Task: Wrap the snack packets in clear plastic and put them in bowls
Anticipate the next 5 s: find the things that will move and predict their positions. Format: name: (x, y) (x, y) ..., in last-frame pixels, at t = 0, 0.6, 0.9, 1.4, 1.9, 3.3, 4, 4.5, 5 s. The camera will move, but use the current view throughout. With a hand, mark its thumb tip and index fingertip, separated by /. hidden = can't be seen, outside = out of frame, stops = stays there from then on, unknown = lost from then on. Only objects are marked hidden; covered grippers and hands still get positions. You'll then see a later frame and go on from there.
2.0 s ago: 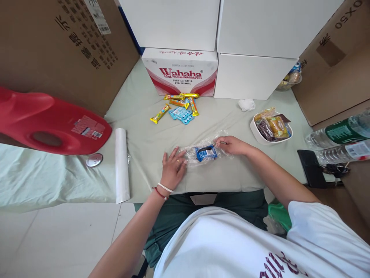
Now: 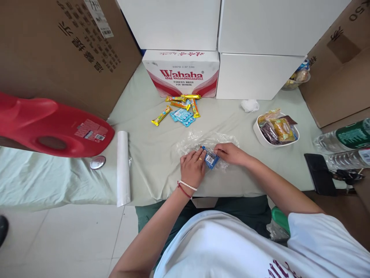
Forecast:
dark blue snack packets: (210, 158) (211, 157) (208, 161) (202, 150) (206, 158) (205, 151) (317, 115) (286, 121) (281, 119)
clear plastic wrap sheet: (205, 149) (210, 150) (202, 150) (196, 147) (210, 155) (205, 149) (316, 115) (285, 120) (280, 118)
left hand: (203, 160)/(207, 152) (207, 156)/(207, 152) (205, 159)/(208, 157) (192, 149)/(177, 144) (206, 165)/(209, 152) (204, 158)/(204, 148) (193, 181)/(198, 178) stops
right hand: (215, 152)/(216, 157) (208, 138)/(208, 136) (205, 157)/(195, 153) (207, 163)/(193, 156) (207, 174)/(200, 170) (210, 144)/(207, 147) (328, 114)/(323, 114) (298, 118)/(293, 116) (275, 115)/(274, 110)

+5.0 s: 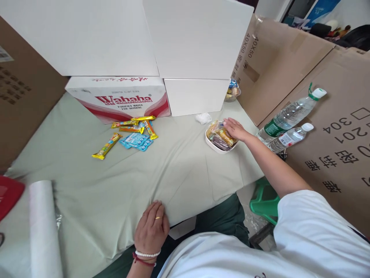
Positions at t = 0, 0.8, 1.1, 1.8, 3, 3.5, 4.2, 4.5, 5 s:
white bowl of wrapped snacks: (221, 137) (221, 137) (223, 134) (238, 110) (234, 106) stops
clear plastic wrap sheet: (203, 118) (203, 118) (203, 118) (203, 118) (179, 173) (185, 174) (202, 156) (186, 173) (179, 177)
small crumpled clear plastic wrap: hidden hidden hidden hidden (176, 173) (166, 187) (173, 121) stops
left hand: (161, 212)/(167, 205) (162, 214)/(167, 203) (162, 214)/(167, 204) (161, 211)/(166, 205) (163, 181)/(166, 175) (169, 188)/(164, 185) (182, 154)/(182, 159) (177, 173)/(175, 177) (169, 180)/(166, 185)
right hand: (223, 124)/(223, 119) (211, 153)/(208, 153) (218, 145)/(215, 143) (239, 119)/(238, 119) (179, 178)/(182, 179) (187, 172)/(191, 174) (209, 163)/(210, 163) (192, 175)/(194, 175) (185, 190)/(187, 175)

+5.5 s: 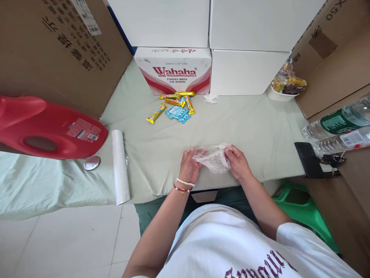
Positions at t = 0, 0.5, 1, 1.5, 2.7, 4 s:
clear plastic wrap sheet: (213, 158) (212, 157) (219, 159) (215, 161) (203, 157) (210, 154)
left hand: (195, 148)/(193, 151) (211, 156)/(206, 158) (201, 161)/(197, 166) (205, 159)/(202, 164) (181, 141)/(182, 144) (191, 156)/(185, 143)
right hand: (226, 148)/(225, 153) (215, 160)/(217, 154) (234, 138)/(236, 142) (211, 161)/(213, 152) (215, 135)/(217, 139) (209, 124)/(207, 127)

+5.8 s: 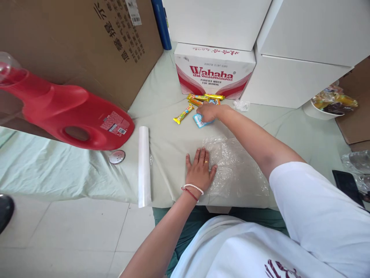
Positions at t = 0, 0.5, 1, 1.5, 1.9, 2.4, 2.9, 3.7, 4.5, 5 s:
clear plastic wrap sheet: (232, 170) (232, 170) (232, 170) (232, 170) (232, 170) (232, 170) (232, 170) (231, 167) (225, 150) (223, 147)
light blue snack packets: (201, 119) (203, 120) (219, 119) (261, 131) (230, 158) (226, 158) (232, 158) (232, 158) (232, 158) (230, 152)
left hand: (215, 165)/(209, 151) (215, 165)/(209, 151) (215, 165)/(209, 151) (215, 165)/(209, 150) (216, 164)/(209, 150) (215, 164)/(209, 150) (209, 162)/(206, 149) (217, 152)/(215, 154) (204, 140)/(198, 133) (239, 171)/(248, 157)

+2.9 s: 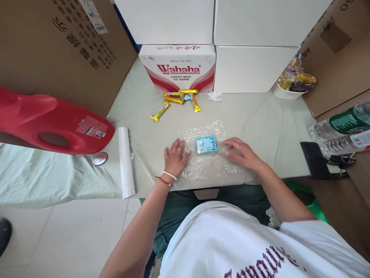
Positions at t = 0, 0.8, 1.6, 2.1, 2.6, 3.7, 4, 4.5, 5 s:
clear plastic wrap sheet: (208, 154) (206, 153) (203, 139) (201, 137) (206, 136) (197, 137) (198, 137) (202, 138) (207, 141)
left hand: (187, 152)/(184, 141) (190, 140)/(190, 144) (179, 132)/(173, 126) (212, 154)/(218, 141) (212, 149)/(216, 139) (205, 147)/(207, 140) (204, 146)/(206, 144) (200, 137)/(180, 132) (210, 145)/(213, 143)
right hand: (225, 154)/(220, 144) (220, 152)/(219, 149) (216, 130)/(215, 131) (217, 131)/(216, 131) (201, 132)/(203, 131) (208, 136)/(205, 138) (209, 142)/(205, 144) (211, 147)/(201, 144) (213, 152)/(206, 150)

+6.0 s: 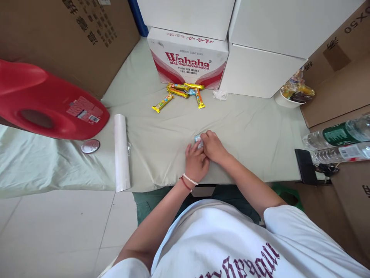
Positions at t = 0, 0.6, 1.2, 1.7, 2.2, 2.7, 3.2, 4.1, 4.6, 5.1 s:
clear plastic wrap sheet: (199, 141) (210, 135) (238, 124) (252, 96) stops
small crumpled clear plastic wrap: (220, 95) (220, 95) (220, 95) (220, 95) (214, 97) (216, 157) (207, 166) (215, 157) (219, 158) (223, 157)
light blue snack packets: (199, 141) (209, 136) (238, 125) (252, 96) stops
left hand: (206, 157)/(210, 155) (193, 158)/(197, 158) (210, 151)/(205, 146) (175, 161)/(176, 159) (174, 160)/(175, 159) (214, 153)/(209, 154) (205, 156)/(201, 163) (200, 158)/(195, 158) (212, 156)/(207, 155) (213, 170)/(206, 170)
right hand: (201, 140)/(200, 142) (212, 142)/(207, 139) (245, 123)/(244, 122) (257, 94)/(260, 90) (218, 95)/(218, 97) (224, 155)/(222, 152) (216, 164)/(212, 163) (230, 153)/(229, 154) (231, 155)/(228, 156) (236, 146)/(235, 149)

